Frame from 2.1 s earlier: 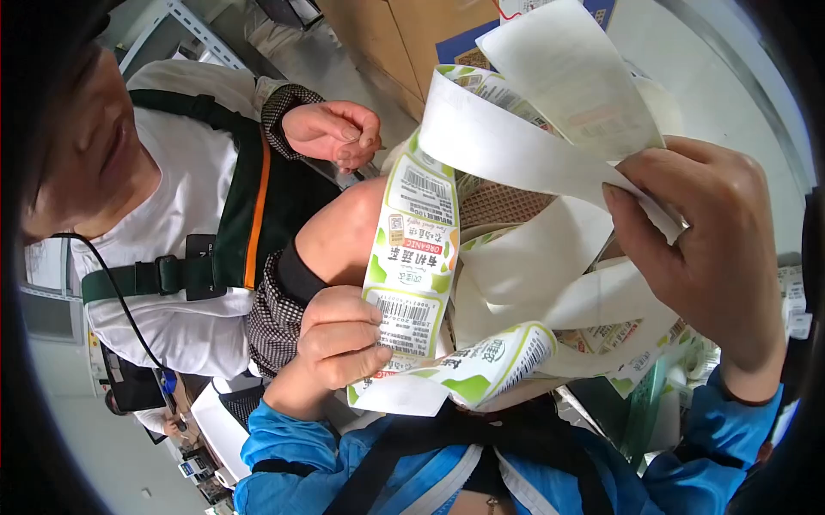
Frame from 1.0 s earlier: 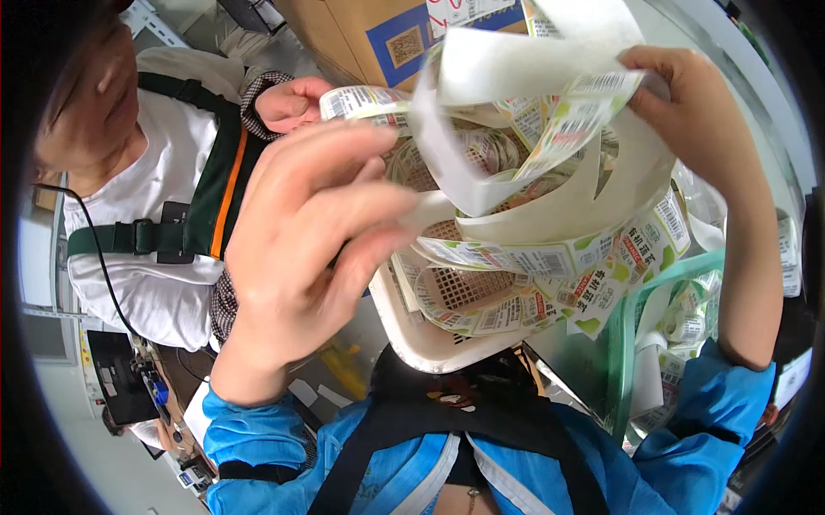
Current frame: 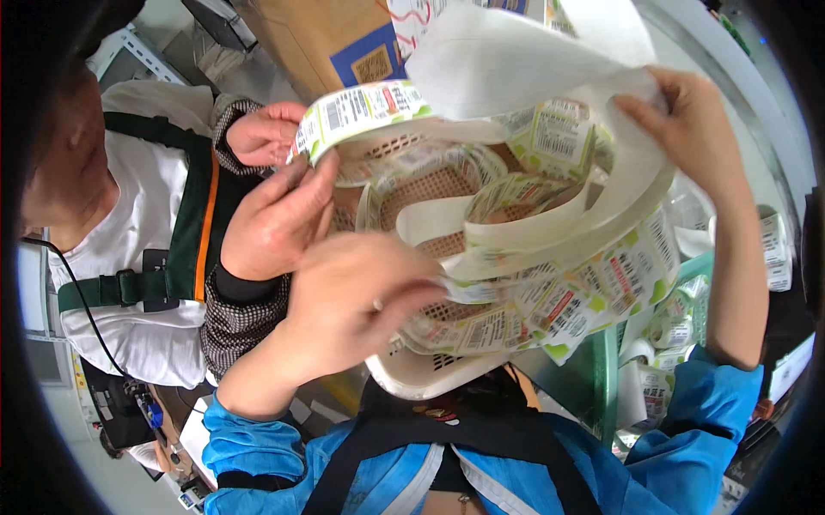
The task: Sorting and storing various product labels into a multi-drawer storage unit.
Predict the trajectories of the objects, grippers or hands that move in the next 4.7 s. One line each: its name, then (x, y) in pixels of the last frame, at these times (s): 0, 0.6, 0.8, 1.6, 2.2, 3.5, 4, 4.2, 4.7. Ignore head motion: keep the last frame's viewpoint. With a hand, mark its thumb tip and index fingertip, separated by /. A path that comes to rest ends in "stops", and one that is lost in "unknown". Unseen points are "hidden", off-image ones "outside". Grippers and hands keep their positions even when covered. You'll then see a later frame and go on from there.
bunch of green-and-white label strips: (599, 161) (540, 202) (550, 212) (542, 190) (582, 183) (592, 178) stops
long green-and-white label strip: (367, 113) (319, 243) (285, 259) (184, 151) (200, 260) stops
left hand: (430, 300)/(430, 270) (327, 283)/(318, 281) (315, 304)/(297, 309) (155, 194)/(150, 185) (179, 221)/(165, 204) (415, 347)/(405, 329) (415, 346)/(410, 342) (412, 340)/(414, 330) (375, 329)/(349, 227)
right hand: (630, 101)/(630, 94) (605, 216)/(617, 213) (620, 240)/(632, 220) (597, 206)/(629, 191) (637, 152)/(649, 148) (675, 131)/(672, 115) (672, 132)/(669, 114) (667, 130)/(664, 115) (662, 133)/(659, 120)

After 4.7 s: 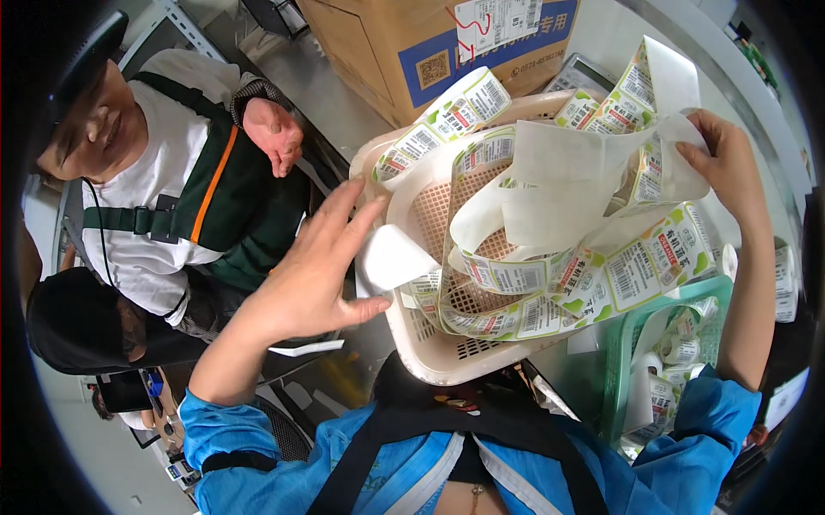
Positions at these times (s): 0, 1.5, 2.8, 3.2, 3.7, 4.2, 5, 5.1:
bunch of green-and-white label strips: (612, 180) (602, 168) (561, 181) (561, 176) (574, 169) (532, 185) (558, 145) (569, 147)
left hand: (388, 306)/(376, 200) (350, 323)/(327, 208) (374, 239)/(377, 207) (393, 255)/(383, 244) (392, 246)/(381, 234) (498, 118)/(503, 84) (421, 96)/(429, 72) (422, 108)/(430, 83)
right hand: (685, 148)/(683, 135) (668, 137)/(664, 128) (655, 160)/(651, 143) (641, 151)/(637, 133) (640, 147)/(635, 131) (557, 169)/(551, 154) (643, 126)/(630, 113) (651, 128)/(637, 116)

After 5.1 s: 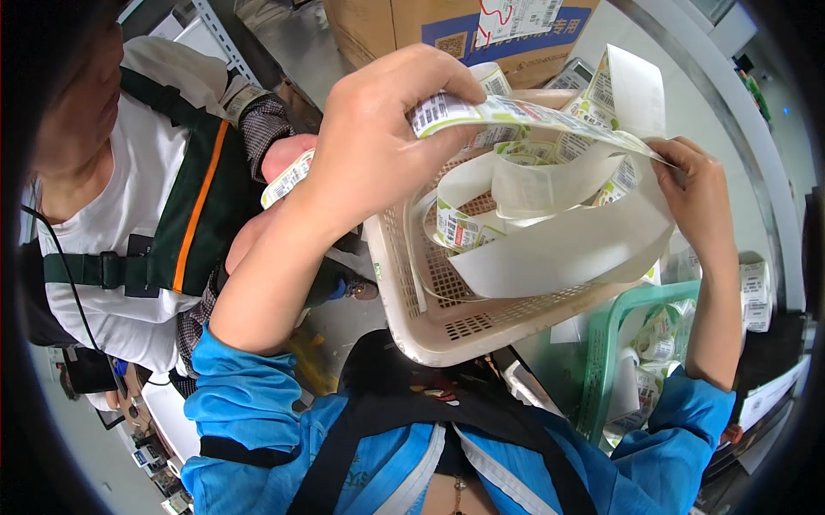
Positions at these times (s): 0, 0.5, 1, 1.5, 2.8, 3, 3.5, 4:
bunch of green-and-white label strips: (593, 180) (612, 165) (604, 195) (601, 182) (575, 150) (577, 166) (585, 188) (584, 196)
curled green-and-white label strip: hidden hidden (480, 289) (460, 243) (231, 221) (225, 182) (218, 205) (271, 325)
left hand: (454, 124)/(469, 100) (521, 271)/(598, 203) (471, 312)/(490, 295) (428, 307)/(420, 296) (191, 222)/(182, 219) (181, 215)/(174, 211) (176, 232)/(163, 230) (396, 337)/(396, 312)
right hand: (662, 162)/(651, 147) (669, 146)/(662, 132) (667, 198)/(656, 170) (675, 142)/(669, 120) (675, 136)/(671, 116) (672, 135)/(666, 113) (684, 151)/(682, 128) (688, 160)/(686, 136)

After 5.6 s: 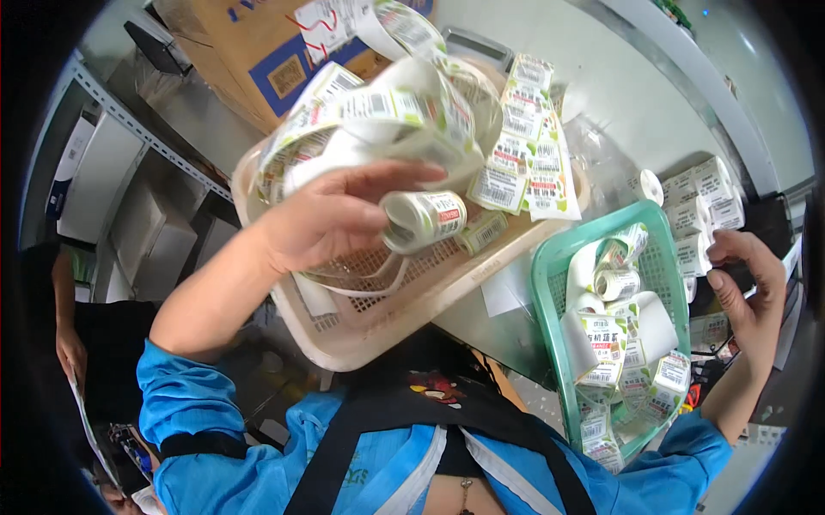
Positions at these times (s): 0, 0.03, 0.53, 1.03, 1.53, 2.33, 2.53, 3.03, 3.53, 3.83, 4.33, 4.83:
green plastic basket: (616, 332) (616, 332) (616, 332) (622, 338) (606, 304) (567, 460) (534, 482) (520, 476) (505, 435) (542, 456) (572, 465) (603, 415)
small rolled-up label strip: (423, 220) (421, 210) (444, 239) (447, 323) (422, 206) hidden hidden hidden hidden hidden hidden hidden
left hand: (402, 224)/(444, 178) (384, 201)/(437, 174) (367, 209)/(461, 215) (372, 338)/(454, 349) (399, 259)/(476, 234) (500, 494)/(530, 497) (483, 496)/(508, 502) (517, 461)/(542, 459) (466, 447)/(477, 443) (533, 452)/(546, 451) (550, 482)/(557, 451) (530, 472)/(565, 445)
right hand: (710, 283)/(723, 240) (707, 283)/(719, 241) (688, 350)/(714, 314) (537, 454)/(561, 437) (612, 453)/(624, 438) outside outside outside/(478, 512) (485, 489)/(492, 480) (514, 507)/(526, 494) outside/(578, 508) (620, 505)/(620, 483)

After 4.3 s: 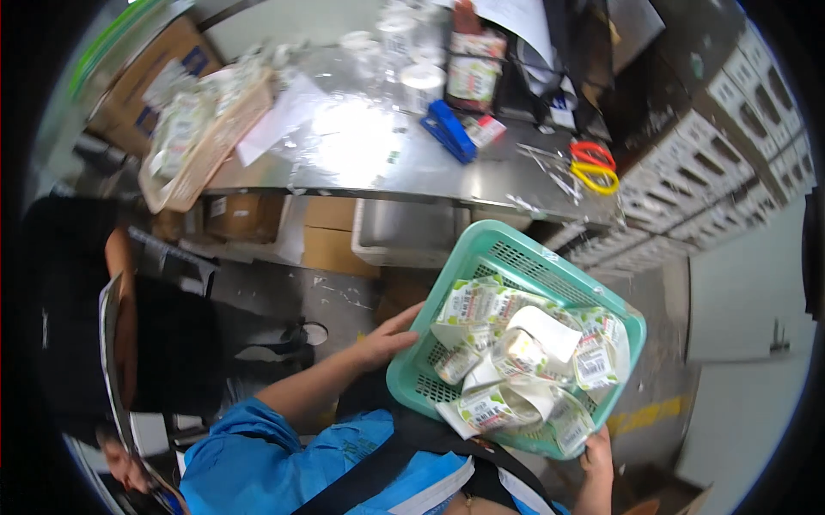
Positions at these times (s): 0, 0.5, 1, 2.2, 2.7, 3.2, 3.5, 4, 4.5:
green plastic basket: (516, 341) (418, 221) (384, 140) (309, 121) stops
bunch of green-and-white label strips: (239, 80) (239, 80) (239, 80) (263, 92) (285, 48) (310, 22) outside outside outside
left hand: (418, 336)/(430, 304) (219, 214)/(251, 188) (225, 140)/(217, 117) (176, 186)/(186, 159) (162, 188)/(179, 162) (182, 126)/(181, 112) (182, 121)/(180, 109) (182, 114)/(180, 102) (294, 72)/(301, 71)
right hand: (577, 434)/(582, 406) (576, 342)/(558, 312) (416, 207)/(442, 203) (264, 71)/(244, 76) outside outside outside outside outside

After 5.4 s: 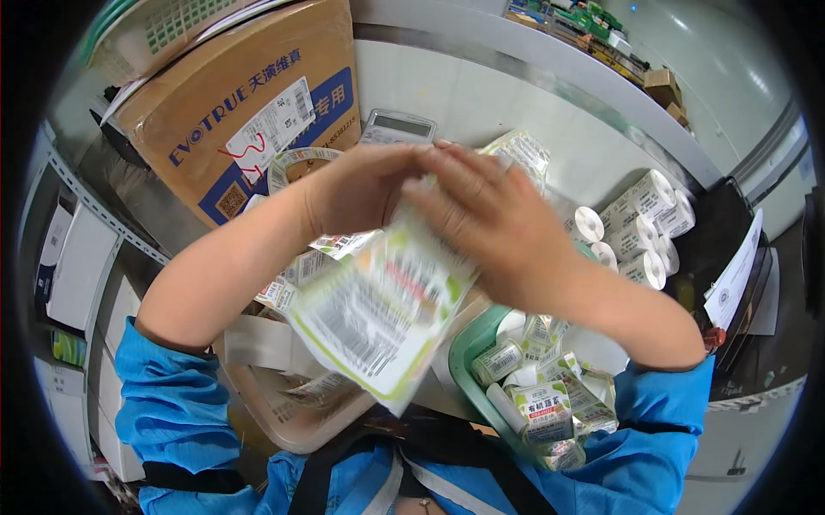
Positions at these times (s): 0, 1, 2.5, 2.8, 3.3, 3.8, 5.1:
bunch of green-and-white label strips: (400, 283) (357, 290) (501, 126) (455, 176) (478, 222) (572, 320) outside
left hand: (421, 153)/(462, 172) (364, 300)/(393, 252) (359, 301)/(379, 248) (334, 300)/(352, 279) (343, 323)/(360, 287) (264, 318)/(264, 304) unknown
right hand: (465, 242)/(418, 188) (450, 250)/(454, 234) (520, 126)/(550, 132) (495, 171)/(500, 175) (530, 239)/(523, 232) (639, 307)/(642, 300) outside

